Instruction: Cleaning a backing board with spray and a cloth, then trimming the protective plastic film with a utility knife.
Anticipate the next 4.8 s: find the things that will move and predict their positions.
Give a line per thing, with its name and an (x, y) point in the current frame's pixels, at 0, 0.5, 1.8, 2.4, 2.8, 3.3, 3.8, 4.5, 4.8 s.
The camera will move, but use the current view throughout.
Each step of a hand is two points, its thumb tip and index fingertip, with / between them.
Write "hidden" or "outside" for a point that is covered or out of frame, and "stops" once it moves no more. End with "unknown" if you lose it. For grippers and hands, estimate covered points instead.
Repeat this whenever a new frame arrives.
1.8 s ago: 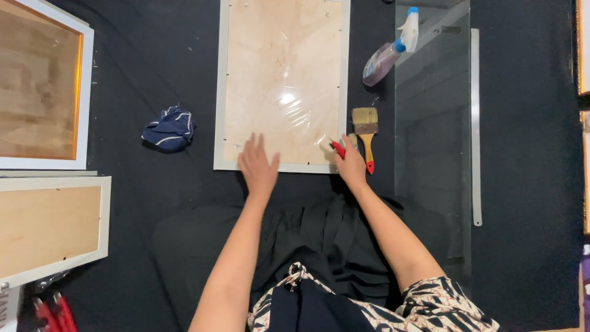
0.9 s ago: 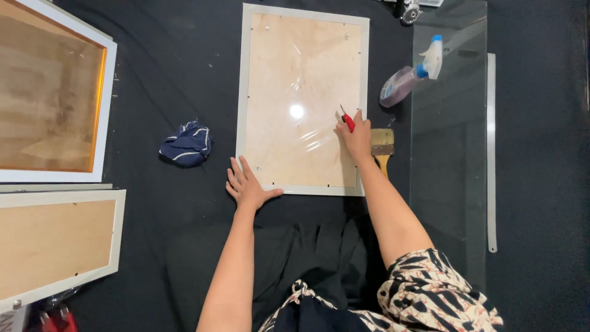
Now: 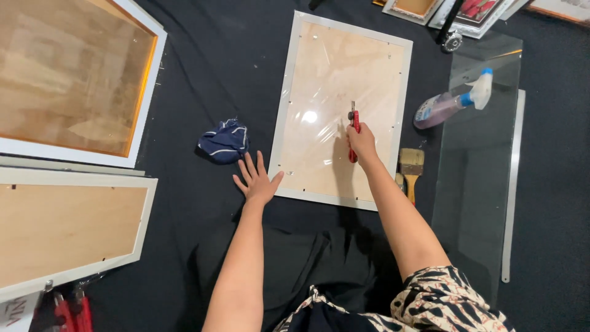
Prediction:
red utility knife: (354, 129) (311, 140) (305, 46) (303, 42) (301, 38) (300, 35) (299, 45) (298, 53) (300, 51)
left hand: (280, 171)/(258, 153) (285, 180)/(259, 152) (269, 166)/(257, 151) stops
right hand: (348, 128)/(348, 130) (304, 150)/(314, 146) (301, 47)/(309, 39) (300, 44)/(306, 37) (299, 41)/(303, 36) (300, 40)/(303, 35) (300, 51)/(305, 43) (298, 63)/(304, 52) (298, 60)/(306, 47)

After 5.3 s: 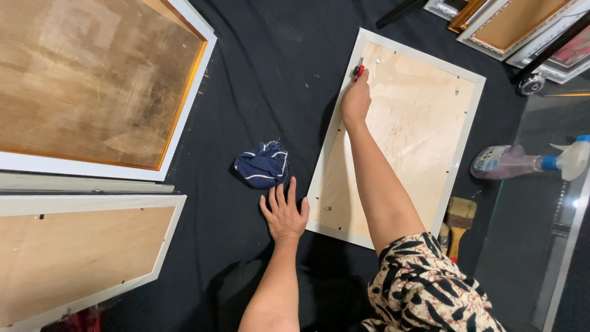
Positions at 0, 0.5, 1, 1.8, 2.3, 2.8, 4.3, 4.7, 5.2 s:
red utility knife: (359, 72) (359, 72) (355, 81) (348, 109) (343, 125) (340, 140) (336, 154) (333, 172) (328, 191)
right hand: (357, 84)/(366, 71) (359, 83)/(367, 70) (355, 90)/(363, 79) (348, 120)/(356, 107) (343, 137)/(352, 124) (340, 154)/(348, 138) (335, 167)/(346, 150) (332, 188)/(342, 170) (326, 208)/(339, 188)

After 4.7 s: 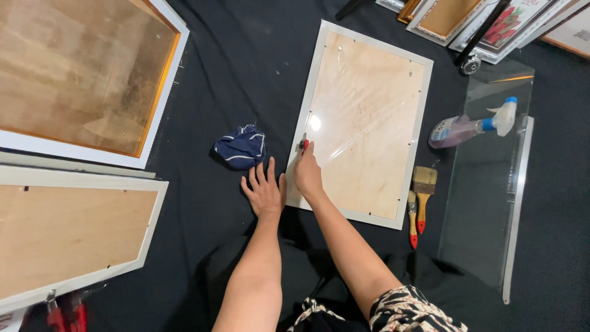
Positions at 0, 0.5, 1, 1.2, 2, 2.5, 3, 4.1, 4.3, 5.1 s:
red utility knife: (304, 145) (302, 163) (301, 179) (299, 186) (298, 204) (297, 200) (297, 200) (297, 211) (297, 213) (352, 206)
right hand: (305, 158)/(313, 143) (301, 178)/(312, 160) (300, 196)/(310, 175) (299, 206)/(308, 184) (297, 217)/(307, 196) (296, 213)/(306, 194) (296, 215)/(308, 194) (298, 230)/(307, 208) (298, 230)/(305, 211) (352, 221)/(352, 199)

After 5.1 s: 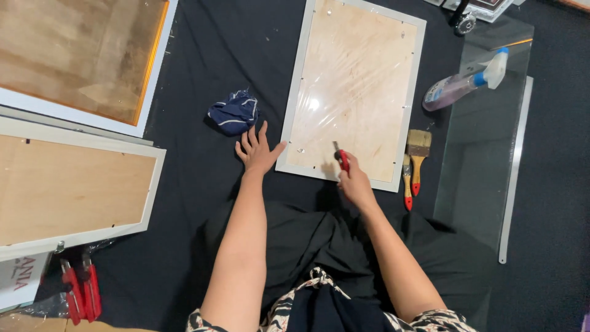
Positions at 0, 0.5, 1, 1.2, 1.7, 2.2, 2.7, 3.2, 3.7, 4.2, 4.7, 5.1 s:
red utility knife: (342, 160) (364, 167) (386, 170) (385, 169) (368, 131) (396, 36) (395, 3) outside (395, 149) (393, 134) (337, 52) outside
clear plastic film: (352, 90) (355, 90) (355, 81) (365, 75) (368, 73) (377, 37) outside outside outside outside outside outside
white picture frame with wooden backing board: (352, 90) (352, 90) (352, 90) (352, 90) (352, 90) (352, 90) (352, 90) (352, 90) (348, 93) (340, 101) stops
left hand: (283, 142)/(265, 124) (305, 125)/(300, 119) (309, 66)/(309, 72) (324, 57)/(321, 64) (334, 89)/(333, 86) (305, 121)/(296, 109) (291, 161)/(260, 133) (291, 164)/(275, 131) (293, 158)/(273, 136) (274, 145)/(264, 147) (268, 132)/(249, 122) (267, 136)/(245, 124)
right hand: (342, 173)/(342, 154) (356, 174)/(368, 164) (378, 169)/(386, 169) (377, 168)/(383, 168) (352, 130)/(375, 107) (391, 36)/(393, 37) outside outside (388, 152)/(398, 147) (392, 142)/(399, 138) (341, 67)/(344, 54) outside

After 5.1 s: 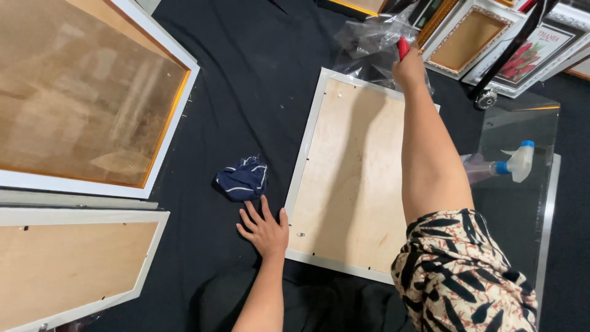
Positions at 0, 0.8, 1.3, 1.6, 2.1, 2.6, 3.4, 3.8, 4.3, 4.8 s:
red utility knife: (403, 48) (437, 87) (440, 104) (406, 214) (390, 282) (367, 271) (380, 279) (375, 289) (368, 281) (389, 269)
clear plastic film: (378, 48) (396, 70) (397, 82) stops
left hand: (282, 210)/(261, 197) (282, 213)/(261, 199) (281, 211)/(261, 201) (277, 211)/(257, 202) (326, 243)/(315, 225) (366, 289)/(363, 270) (362, 279)/(376, 279) (358, 279)/(374, 291) (349, 269)/(366, 277) (386, 288)/(374, 275)
right hand: (400, 63)/(410, 45) (444, 95)/(454, 96) (460, 91)/(445, 94) (420, 210)/(409, 203) (403, 261)/(384, 268) (379, 268)/(378, 267) (391, 270)/(397, 268) (384, 287)/(389, 276) (379, 290)/(375, 282) (394, 263)/(389, 255)

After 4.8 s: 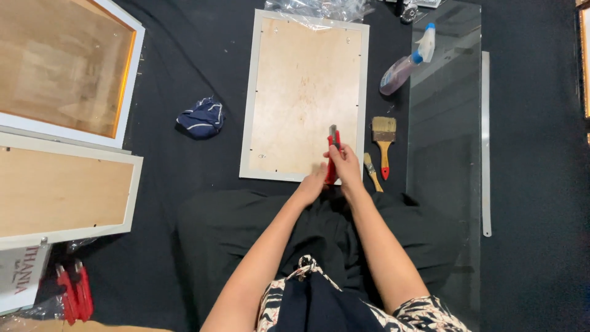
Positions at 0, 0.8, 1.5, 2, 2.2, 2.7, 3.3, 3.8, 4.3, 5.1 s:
red utility knife: (332, 155) (336, 169) (331, 168) (330, 169) (331, 170) (326, 175) (329, 175) (289, 164) (281, 162) (290, 181)
left hand: (327, 163)/(327, 170) (311, 188)/(315, 172) (311, 181)/(317, 170) (312, 180)/(318, 170) (312, 180)/(318, 170) (312, 180)/(318, 170) (304, 180)/(306, 166) (270, 178)/(265, 152) (274, 175)/(265, 150) (263, 174)/(268, 150)
right hand: (332, 145)/(331, 145) (333, 169)/(336, 167) (329, 173)/(330, 166) (329, 172)/(330, 166) (330, 172)/(333, 165) (333, 176)/(331, 170) (339, 178)/(334, 173) (290, 167)/(289, 160) (284, 165)/(280, 160) (272, 176)/(272, 172)

